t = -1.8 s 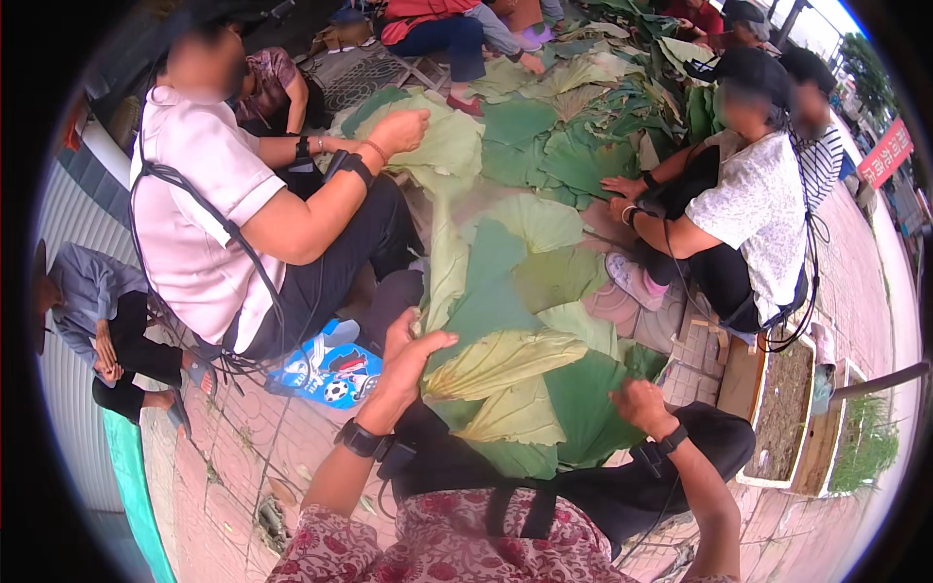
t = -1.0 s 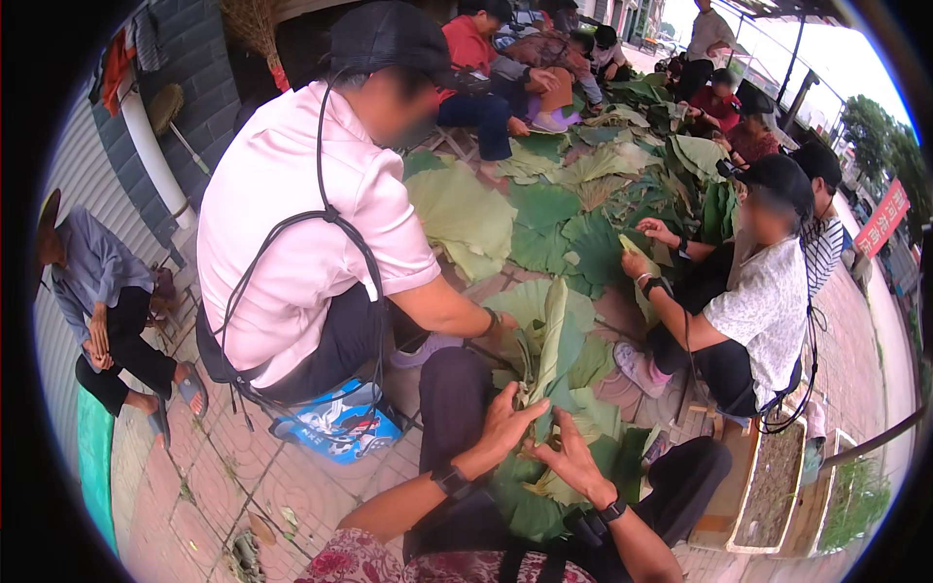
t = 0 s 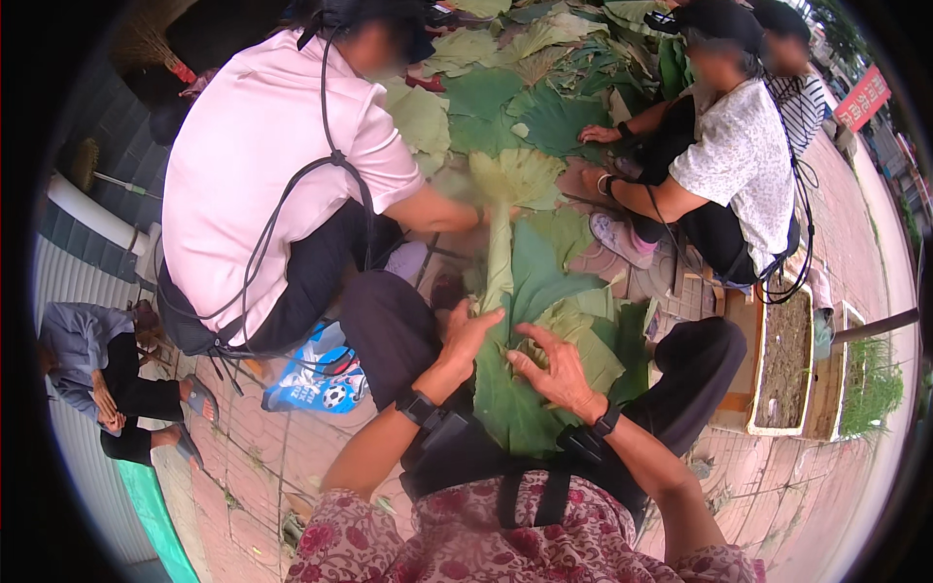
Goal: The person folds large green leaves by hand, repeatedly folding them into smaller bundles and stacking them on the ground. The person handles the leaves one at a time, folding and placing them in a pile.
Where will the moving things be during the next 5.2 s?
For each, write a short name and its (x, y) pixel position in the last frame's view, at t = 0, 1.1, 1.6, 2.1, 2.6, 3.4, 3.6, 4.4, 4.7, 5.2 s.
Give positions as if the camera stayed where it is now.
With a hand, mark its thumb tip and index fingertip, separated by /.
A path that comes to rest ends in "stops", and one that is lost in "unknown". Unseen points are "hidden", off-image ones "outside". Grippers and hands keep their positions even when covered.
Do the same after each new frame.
bunch of folded lotus leaves: (522, 328) (549, 337) (547, 320) (539, 332) (540, 324) (557, 308) (550, 322) (543, 317) (548, 327) (544, 346)
folded lotus leaf: hidden (584, 300) (588, 169) (537, 166) (527, 200) (527, 200) (527, 200) (527, 200) hidden hidden
folded lotus leaf: hidden hidden hidden hidden hidden hidden hidden (513, 236) (543, 239) (577, 237)
left hand: (505, 310)/(483, 297) (536, 316)/(527, 302) (533, 326)/(520, 318) (533, 329)/(508, 323) (531, 331)/(512, 324) (563, 284)/(533, 267) (558, 294)/(540, 272) (509, 261)/(516, 267) (520, 282)/(512, 277) (511, 305)/(512, 291)
right hand: (517, 353)/(521, 331) (574, 344)/(593, 313) (640, 167)/(647, 133) (543, 229)/(521, 205) (545, 284)/(539, 265) (685, 316)/(680, 292) (551, 319)/(560, 277) (536, 288)/(536, 274) (567, 255)/(556, 255) (580, 263)/(582, 249)

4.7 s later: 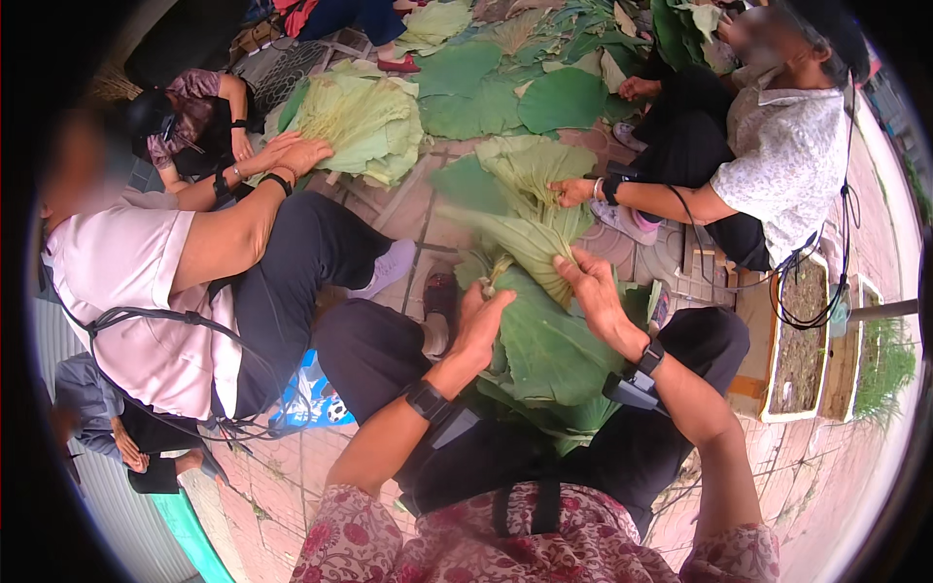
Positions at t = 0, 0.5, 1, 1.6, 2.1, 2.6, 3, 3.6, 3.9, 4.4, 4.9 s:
bunch of folded lotus leaves: (542, 338) (541, 354) (543, 371) (534, 341) (534, 331) (538, 348) (540, 364) (536, 377) (537, 366) (547, 355) (559, 360)
folded lotus leaf: (528, 245) (567, 239) (557, 285) (519, 128) (521, 216) hidden hidden hidden hidden hidden hidden
folded lotus leaf: hidden hidden hidden hidden hidden hidden hidden hidden (553, 368) (570, 354) (576, 402)
left hand: (508, 293)/(500, 284) (501, 315)/(502, 298) (511, 340)/(500, 331) (515, 351)/(500, 342) (519, 358)/(506, 349) (521, 337)/(508, 337) (527, 318)/(531, 330) (544, 337)/(544, 338) (541, 349)/(535, 347) (546, 351)/(520, 335) (556, 353)/(526, 325)
right hand: (556, 262)/(545, 261) (572, 269)/(574, 251) (579, 310)/(571, 292) (581, 154)/(577, 159) (543, 257)/(556, 254) (569, 282)/(564, 279) (533, 356)/(543, 330) (552, 355)/(542, 349) (585, 325)/(563, 323) (591, 334)/(601, 314) (613, 366)/(596, 342)

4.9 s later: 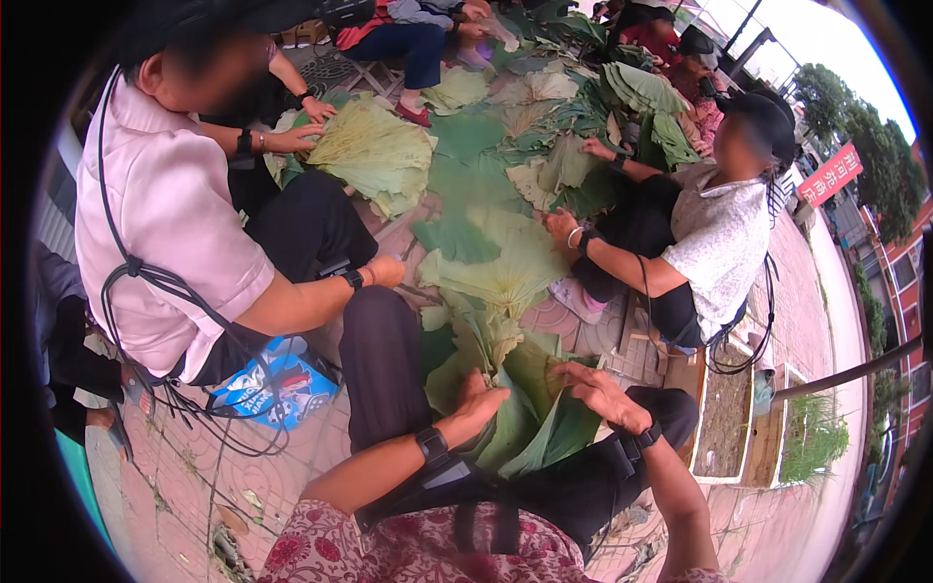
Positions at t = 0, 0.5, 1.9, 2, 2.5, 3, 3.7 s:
bunch of folded lotus leaves: (507, 401) (510, 404) (502, 374) (502, 371) (495, 371) (508, 396) (489, 395)
folded lotus leaf: (551, 401) (554, 310) (490, 256) (492, 255) (492, 247) (492, 247) hidden
left hand: (508, 392)/(479, 368) (503, 387)/(495, 372) (495, 409)/(478, 395) (495, 402)/(480, 390) (496, 354)/(489, 363) (526, 378)/(502, 362) (480, 383)/(478, 361)
right hand: (568, 395)/(555, 374) (615, 283)/(612, 264) (499, 308)/(498, 296) (496, 315)/(498, 302) (503, 372)/(506, 359) (542, 365)/(516, 372) (570, 382)/(570, 344)

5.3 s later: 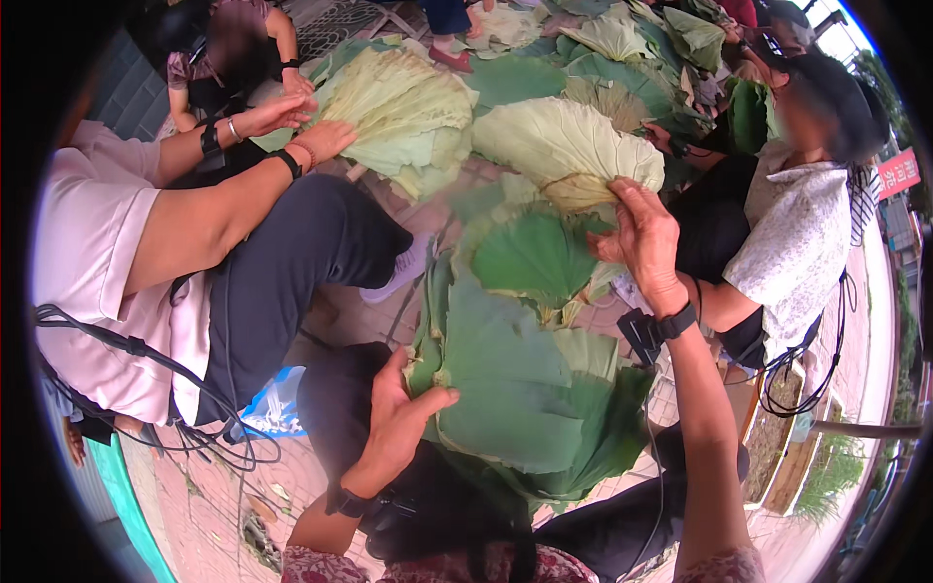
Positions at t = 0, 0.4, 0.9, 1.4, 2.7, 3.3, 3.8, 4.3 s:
bunch of folded lotus leaves: (493, 364) (494, 349) (502, 365) (515, 427) (501, 417) (460, 409) (462, 417) (488, 386)
folded lotus leaf: (569, 149) (541, 254) (544, 249) (535, 277) (535, 277) hidden hidden hidden
folded lotus leaf: hidden hidden hidden hidden (550, 481) (555, 458) (594, 249) (558, 238)
left hand: (452, 390)/(443, 353) (455, 392)/(439, 358) (473, 375)/(459, 347) (504, 356)/(498, 335) (515, 385)/(501, 339) (455, 365)/(436, 331) (434, 369)/(418, 347) (462, 390)/(445, 371)
right hand: (624, 207)/(617, 190) (556, 300)/(553, 294) (553, 321)/(557, 295) (516, 396)/(526, 355) (588, 420)/(580, 396) (600, 389)/(604, 374) (639, 201)/(643, 193) (563, 284)/(566, 272)

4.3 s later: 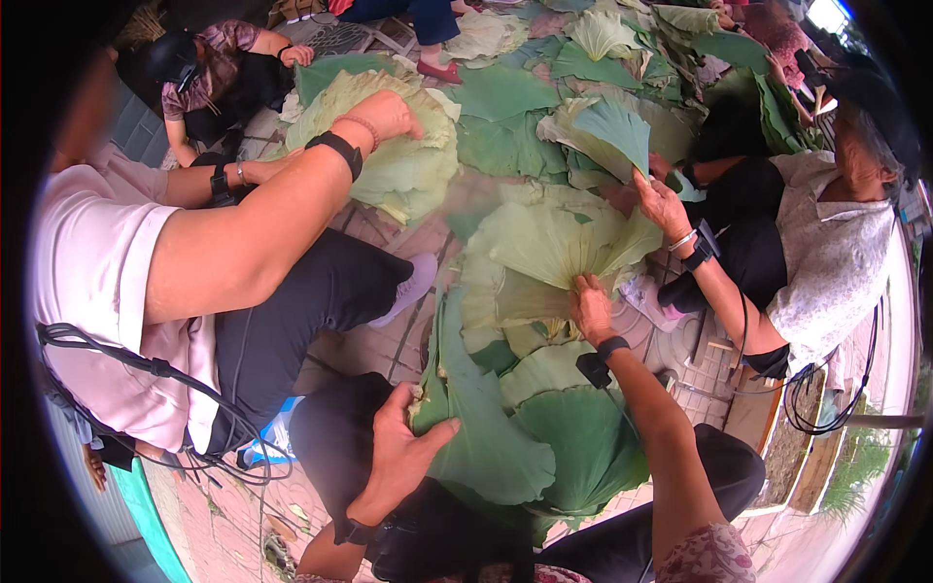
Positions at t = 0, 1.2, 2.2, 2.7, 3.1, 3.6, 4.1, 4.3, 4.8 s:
bunch of folded lotus leaves: (481, 415) (493, 432) (488, 445) (479, 446) (472, 446) (470, 449) (464, 397) (472, 396) (474, 404)
folded lotus leaf: (561, 248) (475, 314) hidden hidden hidden hidden hidden hidden hidden
folded lotus leaf: hidden hidden (566, 561) (562, 549) (564, 535) (550, 517) (559, 139) (535, 190) (531, 258)
left hand: (454, 421)/(437, 402) (525, 435)/(517, 409) (490, 398)/(479, 379) (472, 398)/(460, 382) (459, 404)/(450, 389) (461, 401)/(452, 386) (422, 389)/(415, 377) (438, 396)/(430, 386) (445, 402)/(436, 392)
right hand: (571, 294)/(574, 281) (549, 397)/(535, 380) (598, 458)/(589, 433) (624, 422)/(624, 407) (613, 429)/(595, 405) (604, 400)/(602, 392) (653, 189)/(656, 166) (581, 257)/(584, 241) (564, 316)/(568, 300)

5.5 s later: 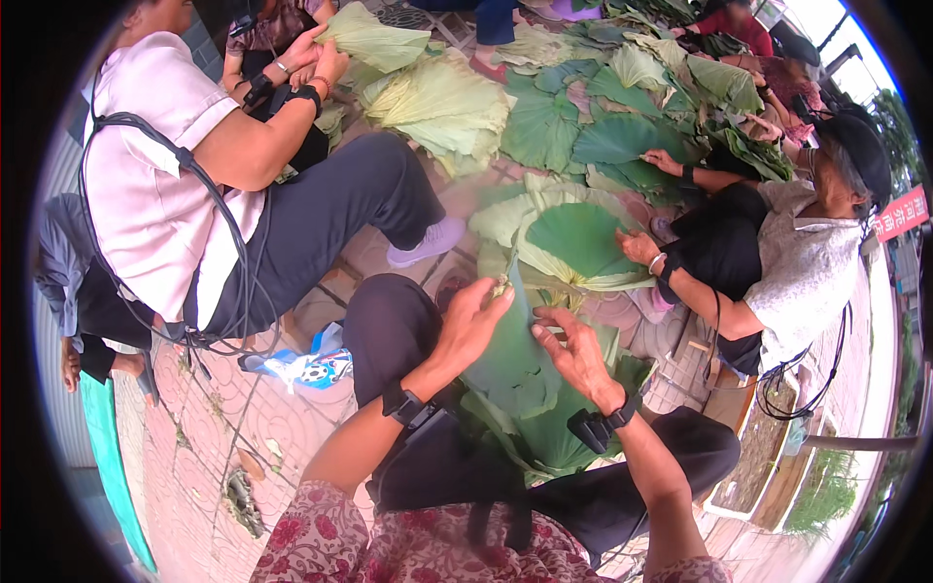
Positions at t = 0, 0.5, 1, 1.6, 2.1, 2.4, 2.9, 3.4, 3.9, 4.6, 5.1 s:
bunch of folded lotus leaves: (513, 353) (509, 353) (523, 370) (524, 375) (522, 385) (517, 382) (529, 353) (526, 346) (565, 360) (559, 349) (548, 348)
green lotus leaf with a small hole: (513, 364) (513, 372) (526, 383) (523, 388) (518, 396) (516, 393) (561, 383) (628, 344) (636, 317) (638, 286) (647, 235)
left hand: (510, 294)/(505, 296) (537, 302)/(527, 311) (520, 303)/(522, 320) (528, 310)/(528, 327) (541, 333)/(547, 341) (544, 339)/(542, 347) (551, 337)/(533, 354) (546, 322)/(525, 347) (551, 402)/(534, 377) (553, 378)/(531, 364) (542, 374)/(519, 363)
right hand: (536, 332)/(539, 312) (524, 343)/(539, 302) (527, 349)/(528, 303) (533, 357)/(537, 334) (548, 363)/(554, 349) (559, 366)/(569, 349) (619, 347)/(622, 330) (659, 298)/(666, 296) (685, 261)/(692, 274) (681, 252)/(687, 259) (718, 252)/(712, 259)

